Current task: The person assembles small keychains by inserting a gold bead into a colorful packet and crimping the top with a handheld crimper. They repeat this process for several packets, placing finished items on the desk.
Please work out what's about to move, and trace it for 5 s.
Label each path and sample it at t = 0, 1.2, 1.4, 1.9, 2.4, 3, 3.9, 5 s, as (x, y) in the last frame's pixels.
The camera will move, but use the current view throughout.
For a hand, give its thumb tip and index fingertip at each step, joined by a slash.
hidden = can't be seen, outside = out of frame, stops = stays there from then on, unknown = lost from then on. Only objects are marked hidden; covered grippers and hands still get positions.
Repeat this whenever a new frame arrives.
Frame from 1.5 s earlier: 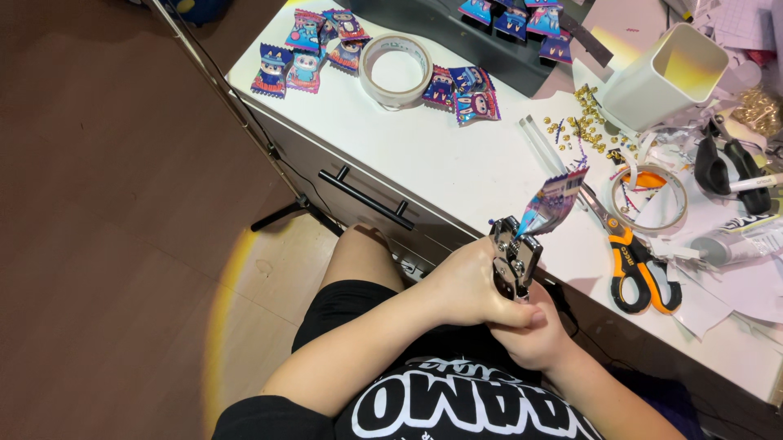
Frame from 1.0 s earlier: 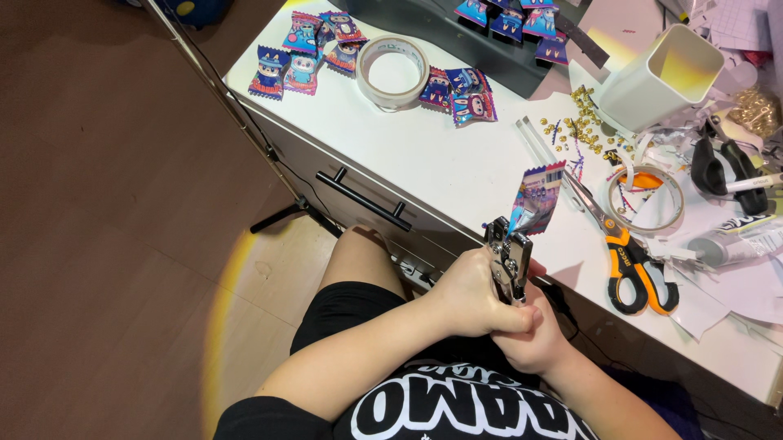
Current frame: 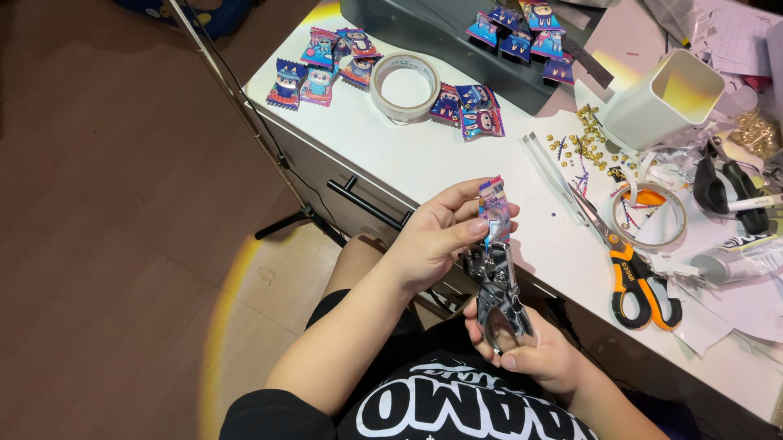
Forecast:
metal handheld crimper: (497, 291) (526, 240) (523, 237) (509, 239) (513, 230) (517, 240) (500, 265) (496, 275)
pink and blue cartoon packet: (494, 210) (498, 114) (509, 121) stops
left hand: (486, 227)/(497, 185) (504, 112)/(501, 76) (503, 165)/(502, 155) (490, 216)/(486, 215) (469, 177)/(469, 188) (485, 217)/(497, 212) (463, 250)/(460, 248) (470, 261)/(465, 259)
right hand: (502, 359)/(470, 313) (522, 298)/(548, 228) (512, 273)/(539, 229) (499, 267)/(514, 236) (502, 261)/(524, 227) (507, 268)/(523, 240) (512, 279)/(509, 265) (508, 294)/(514, 274)

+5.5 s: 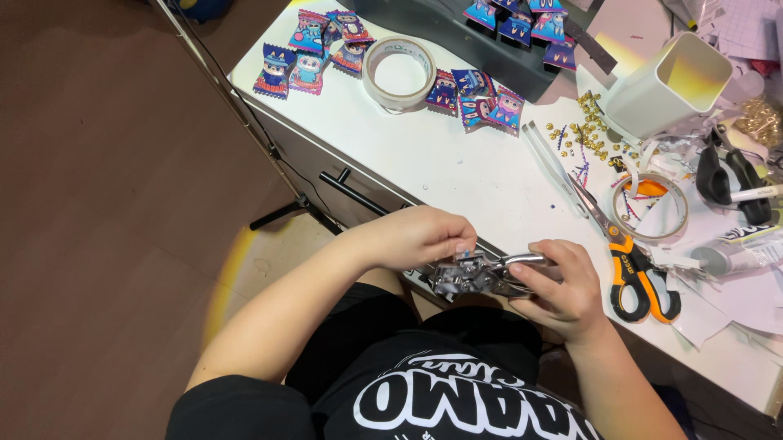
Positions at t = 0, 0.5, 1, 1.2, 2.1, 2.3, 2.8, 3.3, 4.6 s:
metal handheld crimper: (480, 275) (491, 265) (524, 223) (527, 214) (545, 200) stops
purple cartoon packet: (349, 26) (349, 26) (349, 26) (349, 26) (349, 26) (349, 26) (357, 21) (395, 19) (505, 245)
left hand: (471, 248)/(467, 252) (473, 236)/(463, 236) (436, 165)/(454, 146) (393, 115)/(394, 103) (354, 40)/(326, 29) (363, 31)/(327, 26) (359, 36)/(343, 23) (384, 39)/(379, 13) (507, 274)/(502, 276)
right hand: (505, 293)/(513, 266) (501, 280)/(512, 256) (535, 259)/(549, 222) (532, 263)/(548, 216) (539, 232)/(546, 210) (541, 234)/(549, 212) (540, 264)/(552, 230) (515, 258)/(522, 223) (508, 274)/(508, 274)

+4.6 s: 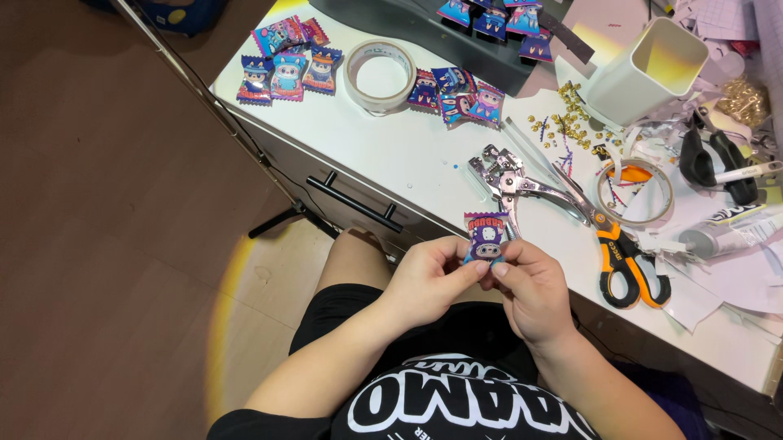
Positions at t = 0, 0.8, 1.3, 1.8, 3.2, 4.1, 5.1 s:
metal handheld crimper: (513, 186) (513, 186) (513, 186) (513, 186) (497, 193) (493, 279) (494, 272)
purple cartoon packet: (487, 237) (490, 242) (481, 244) (482, 246) (423, 195) (468, 204) (479, 219)
left hand: (492, 265)/(488, 267) (487, 269)/(478, 273) (487, 269)/(475, 275) (483, 272)/(479, 271) (426, 216)/(427, 222) (462, 223)/(446, 237) (455, 224)/(441, 252)
right hand: (495, 266)/(496, 266) (491, 272)/(497, 277) (494, 269)/(499, 280) (489, 265)/(497, 280) (495, 252)/(527, 183) (568, 331)/(492, 282) (578, 320)/(492, 294)

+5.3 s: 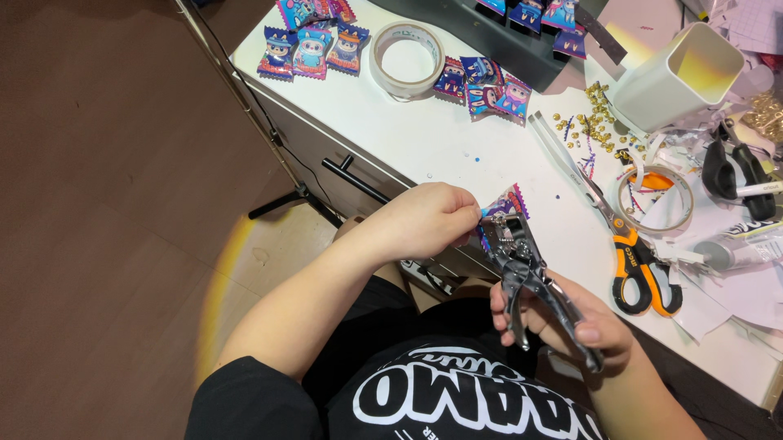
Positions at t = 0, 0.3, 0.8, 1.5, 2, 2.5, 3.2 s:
metal handheld crimper: (524, 269) (518, 280) (513, 280) (512, 271) (520, 219) (498, 189) (507, 183)
purple cartoon packet: (504, 211) (513, 218) (516, 214) (507, 195) (465, 162) (460, 165) (450, 170)
left hand: (475, 213)/(460, 240) (483, 217)/(465, 238) (488, 220)/(474, 236) (482, 218)/(472, 226) (452, 188)/(450, 192) (449, 188)/(448, 192) (440, 193)/(439, 198)
right hand: (578, 335)/(507, 292) (530, 351)/(484, 278) (513, 344)/(489, 289) (509, 317)/(489, 257) (515, 273)/(537, 204) (490, 229)/(508, 172) (643, 141)/(630, 134)

